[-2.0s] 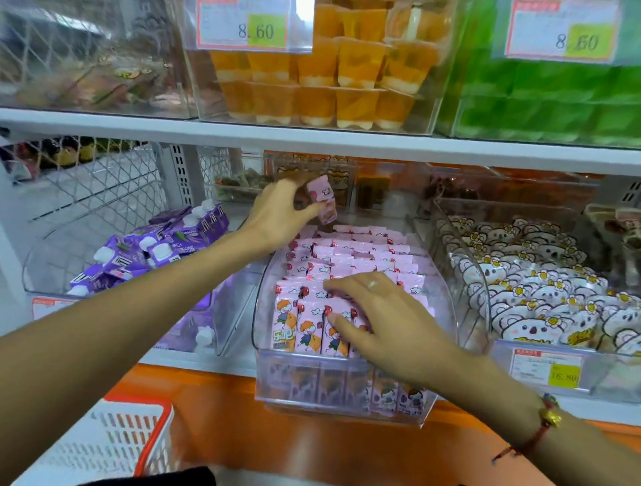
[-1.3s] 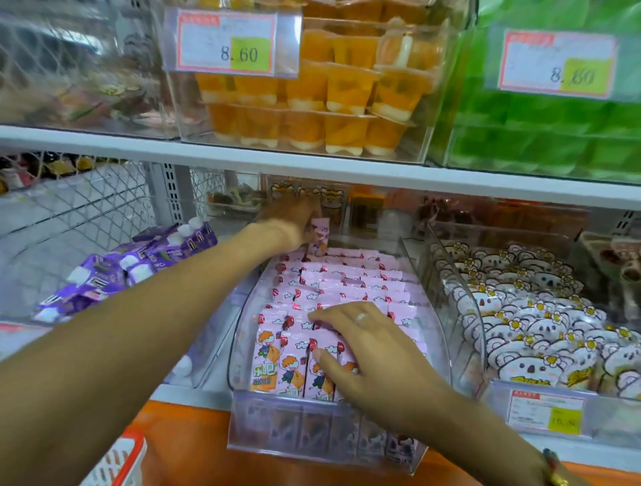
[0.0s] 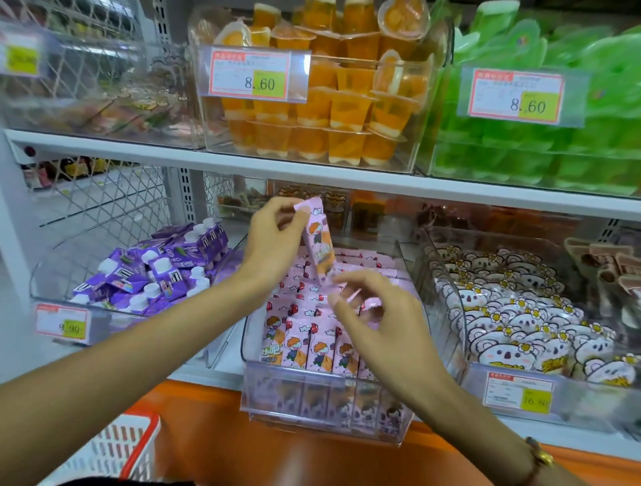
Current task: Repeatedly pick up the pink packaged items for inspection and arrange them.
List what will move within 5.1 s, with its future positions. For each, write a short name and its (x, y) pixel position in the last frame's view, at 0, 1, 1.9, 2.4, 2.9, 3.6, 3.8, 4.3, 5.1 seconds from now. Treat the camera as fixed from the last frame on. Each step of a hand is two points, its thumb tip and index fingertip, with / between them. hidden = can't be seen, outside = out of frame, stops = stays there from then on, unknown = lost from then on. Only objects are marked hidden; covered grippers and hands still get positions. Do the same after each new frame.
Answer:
pink cartoon snack packet: (319, 241) (326, 266) (327, 268) (323, 270) (328, 264) (322, 258) (322, 255) (308, 246) (306, 236)
left hand: (306, 207)/(309, 206) (330, 291)/(328, 256) (330, 286)/(324, 260) (318, 286)/(320, 251) (317, 260)/(317, 251) (310, 262)/(306, 249) (308, 247)/(300, 234) (298, 243)/(296, 215) (303, 235)/(300, 213)
right hand: (331, 295)/(325, 285) (337, 264)/(335, 259) (333, 276)/(338, 242) (319, 292)/(335, 266) (344, 270)/(330, 250) (329, 291)/(330, 256) (333, 289)/(331, 252) (336, 267)/(331, 247) (314, 270)/(316, 260)

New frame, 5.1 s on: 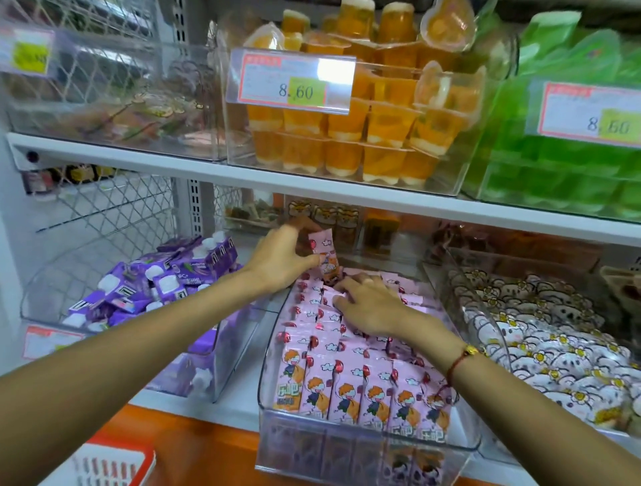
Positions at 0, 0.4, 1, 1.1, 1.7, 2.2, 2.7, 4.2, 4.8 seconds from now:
pink cartoon snack packet: hidden hidden hidden hidden (317, 296) (367, 324) (355, 312) (355, 300) (350, 294)
left hand: (323, 256)/(320, 232) (330, 263)/(336, 240) (336, 280)/(339, 274) (336, 275)/(338, 271) (309, 244)/(309, 245) (341, 327)/(352, 290) (369, 328)/(360, 299) (353, 314)/(357, 284) (354, 302)/(344, 287)
right hand: (333, 294)/(333, 282) (337, 312)/(333, 293) (350, 382)/(336, 339) (351, 382)/(336, 338) (355, 340)/(352, 287) (363, 314)/(368, 306) (366, 315)/(356, 298) (373, 329)/(371, 283) (356, 343)/(363, 286)

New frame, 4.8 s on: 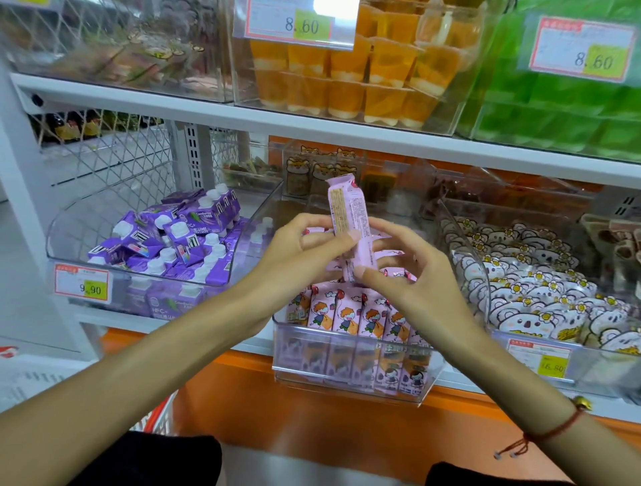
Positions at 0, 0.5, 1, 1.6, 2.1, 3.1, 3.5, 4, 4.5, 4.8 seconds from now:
pink cartoon snack packet: (352, 226) (353, 226) (310, 196) (329, 210) hidden hidden hidden hidden hidden hidden
pink cartoon snack packet: hidden hidden hidden hidden hidden (312, 201) (370, 247) (375, 246) (368, 251) (369, 248)
left hand: (355, 232)/(346, 223) (353, 227)/(353, 213) (310, 207)/(296, 180) (330, 211)/(323, 189) (339, 228)/(336, 233) (300, 170)/(303, 166) (345, 214)/(344, 192) (376, 275)/(368, 243) (367, 266)/(368, 231) (372, 258)/(364, 227)
right hand: (356, 269)/(363, 218) (357, 259)/(356, 230) (338, 293)/(343, 255) (342, 297)/(337, 262) (347, 294)/(337, 265) (359, 273)/(353, 244) (361, 245)/(372, 230) (371, 242)/(372, 236) (381, 239)/(377, 233) (383, 228)/(372, 228)

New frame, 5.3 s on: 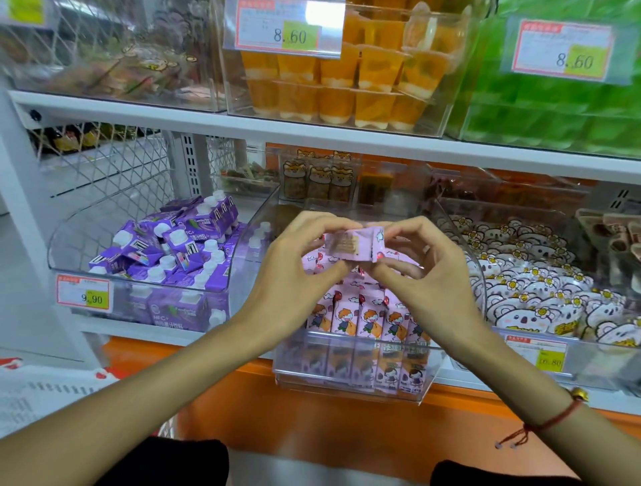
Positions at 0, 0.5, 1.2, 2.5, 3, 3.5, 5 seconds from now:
pink cartoon snack packet: (356, 245) (357, 242) (352, 226) hidden hidden hidden hidden
pink cartoon snack packet: hidden hidden hidden hidden hidden (325, 210) (362, 244)
left hand: (351, 262)/(363, 227) (352, 241)/(349, 207) (346, 230)/(339, 212) (332, 247)/(340, 234) (334, 251)/(333, 247) (308, 175)/(310, 172) (374, 271)/(356, 227)
right hand: (365, 263)/(376, 244) (373, 249)/(365, 227) (363, 257)/(366, 216) (334, 299)/(330, 259) (338, 281)/(339, 248) (340, 273)/(345, 244) (363, 239)/(373, 230)

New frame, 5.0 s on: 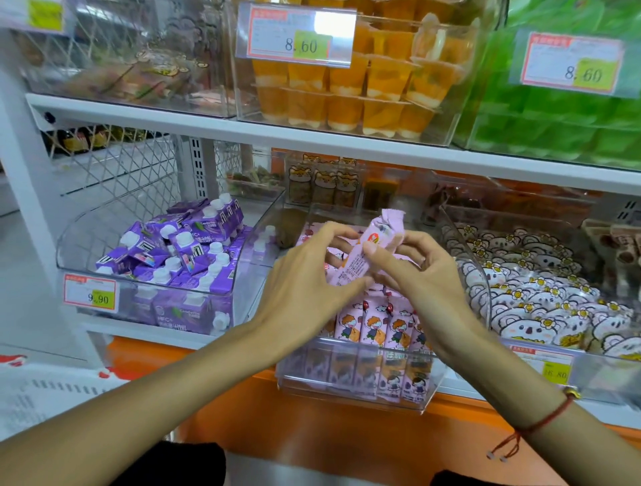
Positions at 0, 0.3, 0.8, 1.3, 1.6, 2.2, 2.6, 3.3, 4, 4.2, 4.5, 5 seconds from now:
pink cartoon snack packet: (368, 251) (365, 247) (360, 242) (361, 250) (358, 236) (349, 226) (303, 199) (326, 228) (334, 258) hidden hidden hidden
left hand: (379, 278)/(362, 234) (363, 267)/(364, 239) (346, 257)/(363, 218) (353, 258)/(365, 220) (353, 229)/(350, 217) (342, 223)/(339, 208) (296, 193)/(286, 169) (328, 222)/(332, 202) (335, 262)/(341, 255) (336, 242)/(349, 245) (337, 267)/(339, 266) (334, 190)/(335, 189)
right hand: (369, 246)/(378, 237) (375, 245)/(368, 229) (358, 266)/(363, 223) (377, 251)/(367, 229) (376, 255)/(363, 227) (359, 267)/(361, 217) (344, 254)/(339, 228) (340, 270)/(332, 267) (344, 270)/(334, 257) (350, 280)/(342, 255) (348, 296)/(344, 264) (350, 262)/(361, 226)

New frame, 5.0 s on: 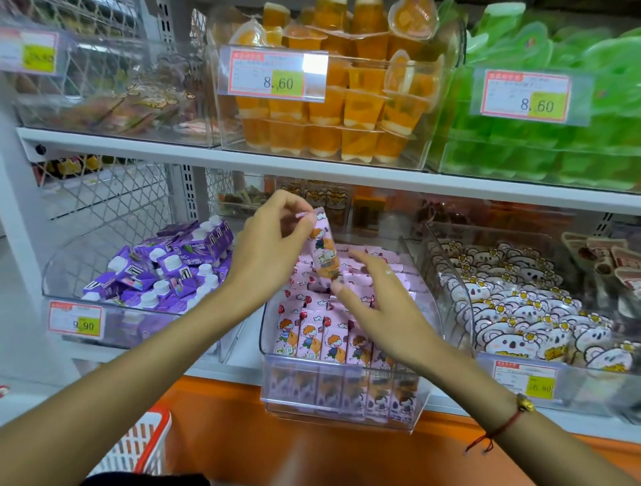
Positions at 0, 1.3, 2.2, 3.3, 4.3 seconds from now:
pink cartoon snack packet: (324, 250) (342, 274) (341, 256) (341, 254) (304, 255)
left hand: (316, 213)/(315, 212) (354, 290)/(345, 253) (329, 273)/(336, 237) (337, 256)/(327, 237) (312, 254)/(305, 229)
right hand: (333, 282)/(345, 246) (348, 257)/(357, 250) (344, 276)/(354, 265) (349, 266)/(350, 244) (306, 311)/(312, 287)

